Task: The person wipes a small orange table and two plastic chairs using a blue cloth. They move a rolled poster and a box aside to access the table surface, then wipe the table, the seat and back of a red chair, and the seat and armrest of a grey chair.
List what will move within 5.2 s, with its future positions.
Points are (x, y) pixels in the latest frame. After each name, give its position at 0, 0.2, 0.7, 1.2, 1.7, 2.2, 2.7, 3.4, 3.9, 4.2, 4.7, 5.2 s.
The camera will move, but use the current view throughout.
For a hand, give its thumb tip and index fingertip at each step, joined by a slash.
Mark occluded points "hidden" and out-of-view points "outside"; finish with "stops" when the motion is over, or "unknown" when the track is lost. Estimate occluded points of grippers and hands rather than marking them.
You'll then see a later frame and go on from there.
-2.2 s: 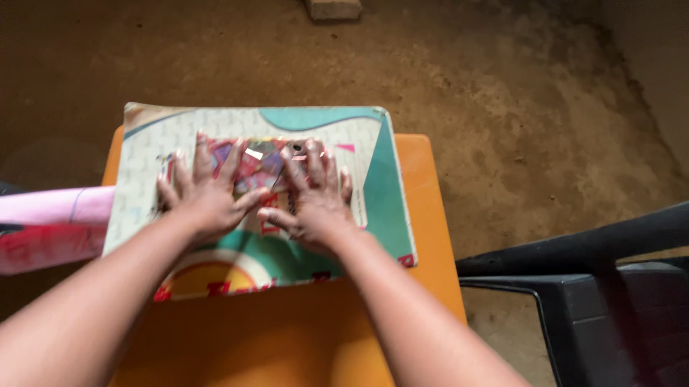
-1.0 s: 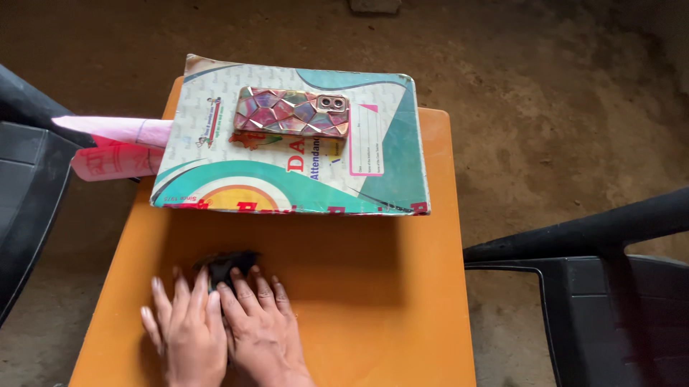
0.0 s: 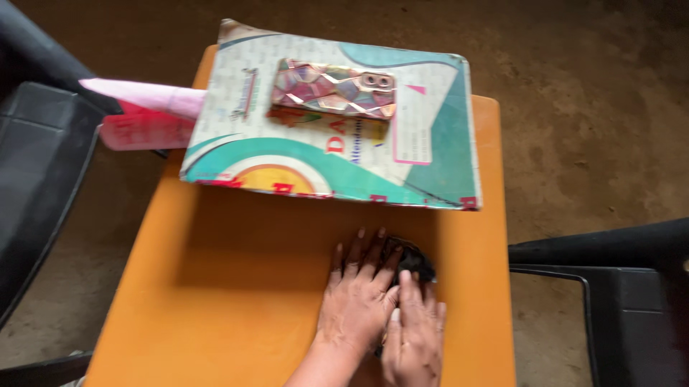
blue patterned cloth: (407, 271) (357, 261) (197, 288) outside outside outside (1, 192) outside (32, 94) outside outside outside
left hand: (401, 286)/(397, 244) (346, 281)/(341, 240) (176, 320)/(177, 281) outside outside (7, 293)/outside (54, 243)/(24, 203) (42, 201)/outside (64, 151)/(54, 110) outside outside outside
right hand: (398, 312)/(408, 275) (342, 312)/(351, 269) (191, 352)/(182, 305) outside outside (1, 329)/outside (3, 274)/(6, 211) outside (41, 148)/(37, 90) outside outside outside

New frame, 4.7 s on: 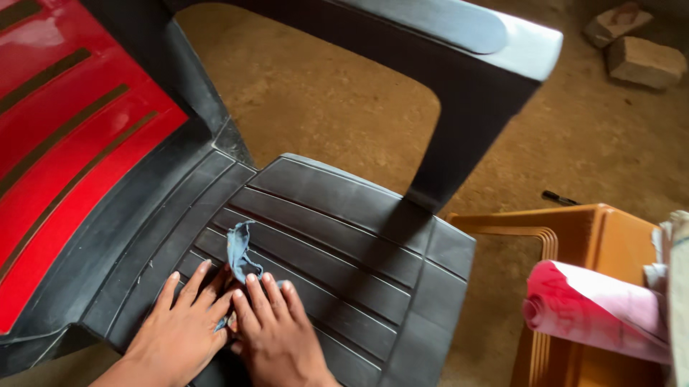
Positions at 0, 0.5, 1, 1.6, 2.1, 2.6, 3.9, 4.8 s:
blue patterned cloth: (241, 258) (189, 224) (189, 205) (182, 182) (102, 377) (179, 247) (289, 8) (358, 29)
left hand: (225, 328)/(239, 278) (195, 297)/(197, 252) (145, 318)/(152, 251) (121, 275)/(144, 230) (132, 289)/(148, 233) (166, 306)/(188, 250) (239, 89)/outside (359, 144)/(350, 36)
right hand: (230, 341)/(239, 289) (196, 296)/(199, 249) (211, 225)/(210, 192) (215, 221)/(208, 193) (115, 374)/(89, 354) (173, 358)/(151, 317) (320, 55)/(312, 36) (380, 59)/(378, 40)

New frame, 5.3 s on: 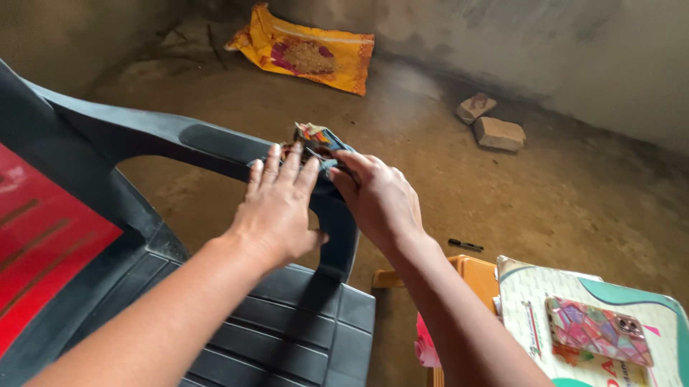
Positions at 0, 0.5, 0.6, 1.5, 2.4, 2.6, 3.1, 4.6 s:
blue patterned cloth: (315, 147) (264, 122) (248, 113) (186, 180) outside outside outside outside
left hand: (323, 238)/(312, 152) (263, 209)/(256, 118) (245, 198)/(238, 110) (176, 199)/(174, 186) outside outside outside outside
right hand: (330, 174)/(335, 155) (273, 146)/(280, 140) (256, 140)/(263, 128) (216, 214)/(189, 176) outside outside outside outside

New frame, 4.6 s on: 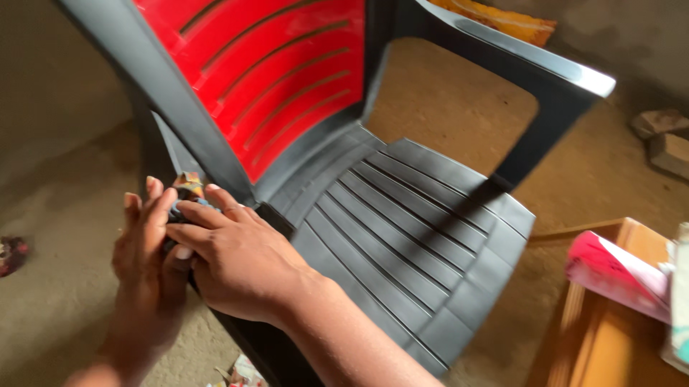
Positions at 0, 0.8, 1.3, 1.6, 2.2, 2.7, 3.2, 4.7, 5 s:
blue patterned cloth: (189, 201) outside (443, 383) (350, 298) (263, 223) (259, 224) (321, 289) (255, 210) (255, 206)
left hand: (182, 242)/(162, 194) outside outside (398, 335)/(398, 284) (298, 249)/(303, 211) (291, 236)/(286, 199) (354, 309)/(336, 259) (281, 228)/(276, 189) (288, 224)/(278, 186)
right hand: (193, 261)/(166, 230) outside outside outside/(362, 369) (294, 317)/(257, 275) (290, 296)/(263, 248) (354, 373)/(318, 317) (272, 292)/(250, 236) (281, 288)/(262, 241)

